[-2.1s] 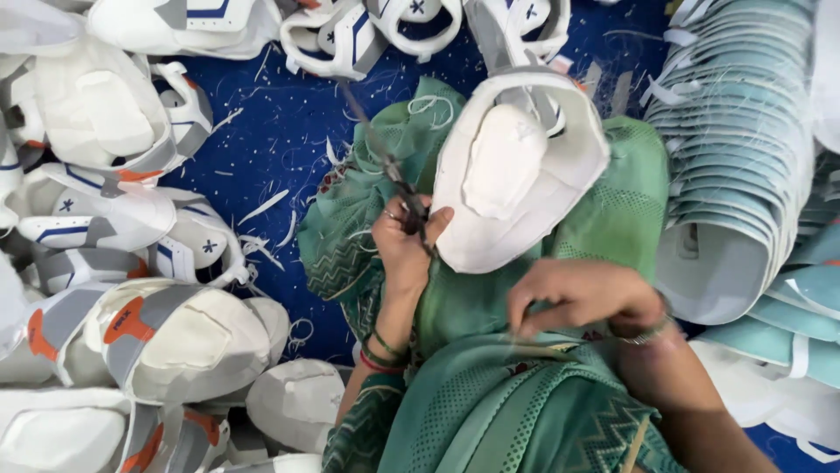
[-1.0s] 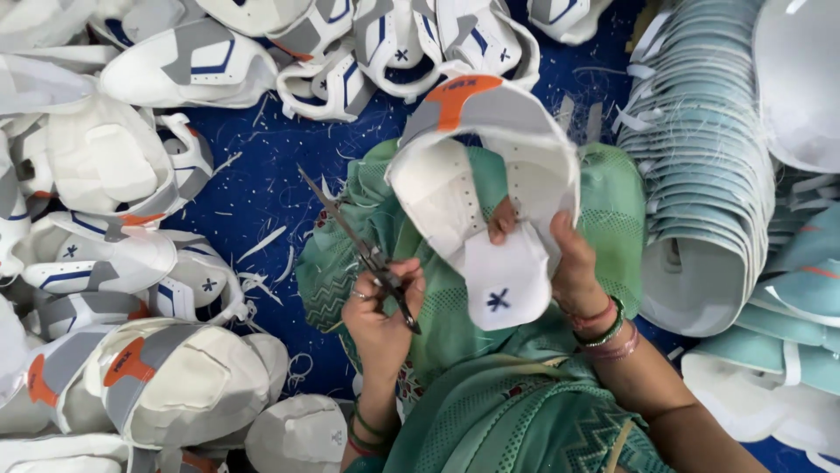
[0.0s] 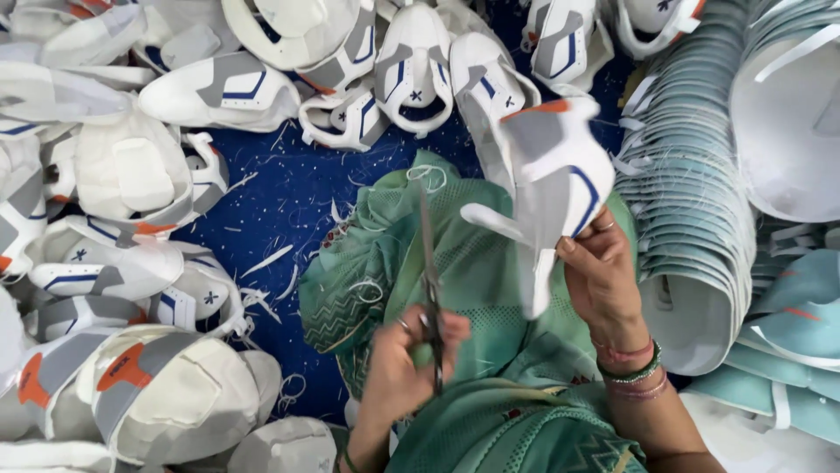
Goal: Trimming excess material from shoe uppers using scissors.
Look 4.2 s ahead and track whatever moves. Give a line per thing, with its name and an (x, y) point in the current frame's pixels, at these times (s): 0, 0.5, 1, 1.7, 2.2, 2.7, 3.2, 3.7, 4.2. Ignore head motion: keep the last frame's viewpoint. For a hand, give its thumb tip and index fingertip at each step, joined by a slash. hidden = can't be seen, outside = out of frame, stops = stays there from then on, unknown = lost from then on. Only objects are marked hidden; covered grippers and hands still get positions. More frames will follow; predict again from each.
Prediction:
large metal scissors: (430, 282) (511, 295) (509, 303) (491, 316) (491, 319) (493, 326) (432, 319) (506, 329) (481, 332)
white and grey shoe upper: (551, 191) (570, 199) (573, 186) (525, 211) (514, 218) (512, 225) (531, 223) (515, 213) (528, 204)
left hand: (447, 343)/(447, 321) (497, 379)/(508, 337) (483, 372)/(478, 327) (460, 379)/(448, 338) (471, 389)/(452, 341) (474, 395)/(455, 342) (440, 386)/(444, 343) (469, 399)/(480, 366) (442, 404)/(451, 360)
right hand: (561, 243)/(570, 208) (553, 278)/(557, 246) (604, 241)/(593, 193) (573, 261)/(560, 213) (548, 283)/(540, 237) (543, 293)/(536, 245) (612, 231)/(580, 181) (596, 270)/(578, 226) (603, 260)/(577, 204)

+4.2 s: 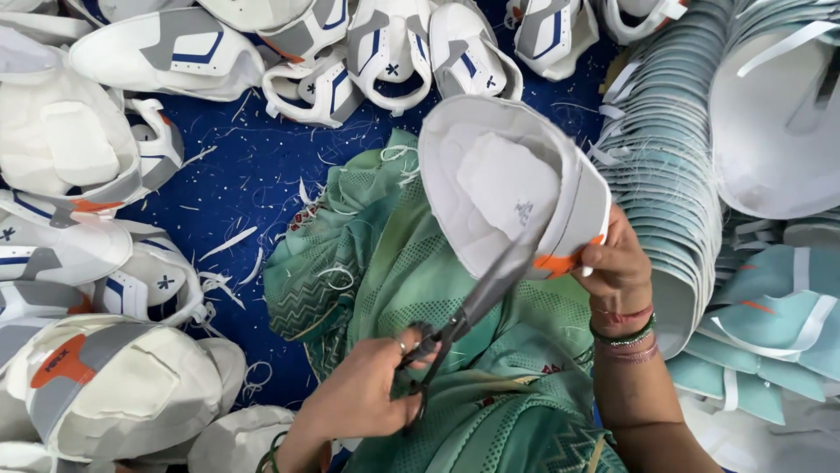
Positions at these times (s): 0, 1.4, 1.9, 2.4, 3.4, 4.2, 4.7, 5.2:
large metal scissors: (462, 319) (453, 318) (482, 328) (481, 308) (442, 299) (453, 282) (435, 267) (469, 314)
white and grey shoe upper: (514, 188) (532, 159) (503, 176) (497, 178) (529, 173) (526, 181) (554, 177) (505, 182)
left hand: (420, 394)/(430, 348) (418, 395)/(410, 339) (441, 393)/(439, 365) (453, 394)/(448, 350) (433, 375)/(442, 331) (441, 359)/(451, 334) (441, 343)/(447, 317) (428, 384)/(430, 353)
right hand: (588, 249)/(564, 191) (580, 249)/(562, 202) (559, 266)/(535, 226) (533, 277)/(524, 227) (521, 262)/(521, 232) (483, 277)/(485, 252) (495, 265)/(505, 240) (559, 264)/(535, 220)

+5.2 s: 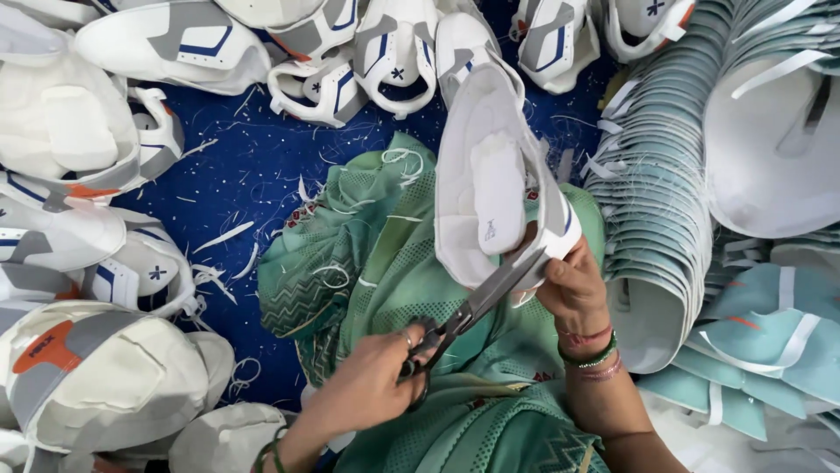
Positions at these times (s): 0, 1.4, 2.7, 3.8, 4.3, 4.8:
large metal scissors: (465, 315) (448, 257) hidden (640, 207) (649, 169) (667, 181)
white and grey shoe upper: (505, 187) (560, 198) hidden hidden hidden hidden
white and grey shoe upper: (468, 126) (468, 126) (538, 98) outside outside outside
white and grey shoe upper: (472, 50) (472, 50) (472, 50) (690, 60) (698, 77) (670, 87)
left hand: (421, 383)/(425, 352) (435, 314)/(420, 266) unknown
right hand: (555, 268)/(533, 225) (495, 290)/(497, 278) (548, 129)/(559, 94) (836, 255)/outside (831, 263)/outside outside

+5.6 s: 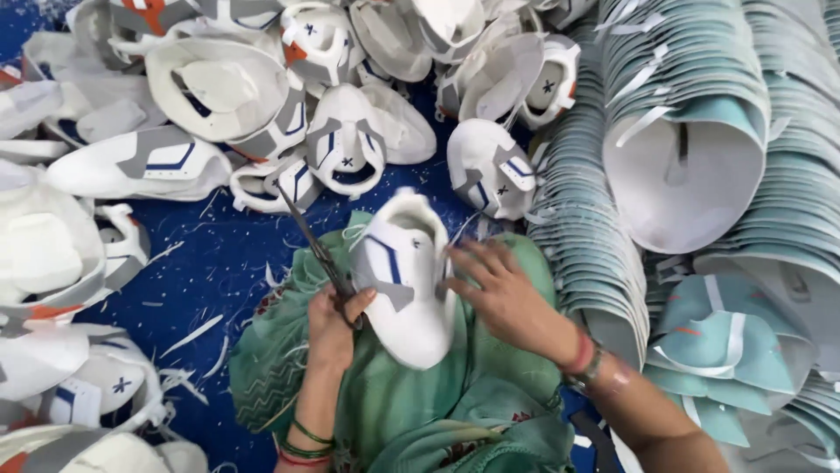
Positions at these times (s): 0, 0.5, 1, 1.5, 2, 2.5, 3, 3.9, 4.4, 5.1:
large metal scissors: (322, 256) (322, 296) (348, 327) (333, 342) (348, 350) (350, 349) (339, 337) (323, 329) (319, 321) (331, 311)
white and grey shoe upper: (407, 279) (401, 284) (406, 281) (400, 272) (400, 274) (402, 276) (405, 274) (405, 274) (413, 276) (400, 298)
left hand: (372, 295)/(368, 283) (359, 346)/(352, 331) (352, 379)/(342, 361) (308, 393)/(293, 367) (307, 394)/(300, 364) (304, 393)/(302, 358) (307, 389)/(297, 362) (311, 375)/(305, 358) (361, 350)/(342, 346) (377, 343)/(362, 335)
right hand: (477, 302)/(443, 277) (413, 308)/(408, 298) (421, 306)/(418, 298) (430, 304)/(423, 292) (423, 292)/(420, 284) (418, 294)/(422, 291) (476, 255)/(478, 240) (506, 241)/(519, 226) (411, 282)/(411, 230) (430, 301)/(427, 278)

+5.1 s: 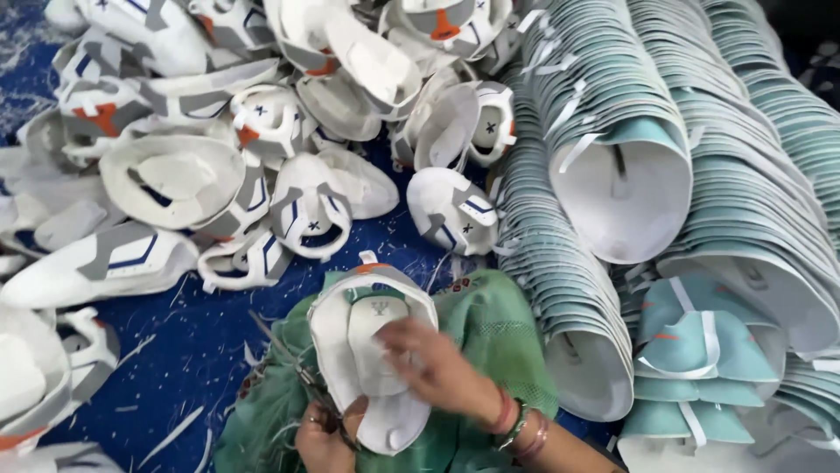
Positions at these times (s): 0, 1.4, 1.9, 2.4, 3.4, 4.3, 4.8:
large metal scissors: (310, 378) (274, 376) (317, 424) (299, 430) (294, 348) (89, 425) (163, 372)
white and grey shoe upper: (374, 355) (382, 321) (381, 321) (383, 320) (379, 333) (276, 273) (328, 260)
left hand: (362, 403)/(346, 397) (333, 397)/(305, 385) outside/(269, 458) outside/(270, 472) (340, 374)/(310, 366) (227, 356)/(204, 380) (278, 335)/(261, 356)
right hand: (399, 355)/(391, 333) (372, 359)/(363, 353) (371, 339)/(370, 334) (385, 371)/(364, 358) (355, 359)/(357, 354) (402, 447)/(384, 425) (366, 378)/(369, 343)

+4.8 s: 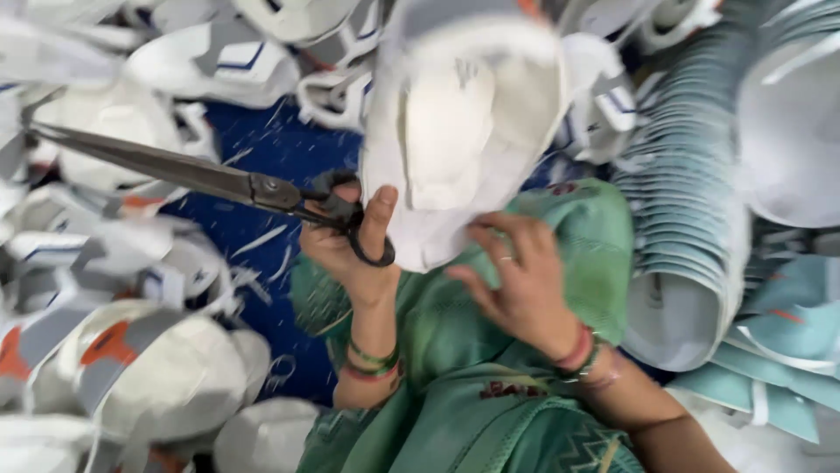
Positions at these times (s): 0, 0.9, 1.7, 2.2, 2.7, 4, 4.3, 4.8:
large metal scissors: (269, 192) (388, 193) (422, 187) (404, 192) (385, 193) (436, 306) stops
white and grey shoe upper: (459, 125) (508, 196) (523, 217) (518, 208) (514, 203) (523, 202) stops
left hand: (382, 193)/(360, 209) (429, 239)/(414, 239) (442, 226)/(430, 221) (433, 227)/(420, 225) (420, 229)/(407, 225) (443, 366)/(449, 369) (445, 368)/(448, 371) (440, 370)/(443, 376)
right hand: (455, 267)/(472, 233) (452, 273)/(464, 257) (465, 254)/(467, 244) (462, 249)/(470, 242) (454, 253)/(450, 240) (465, 229)/(461, 230) (468, 226)/(463, 228) (471, 225)/(467, 228)

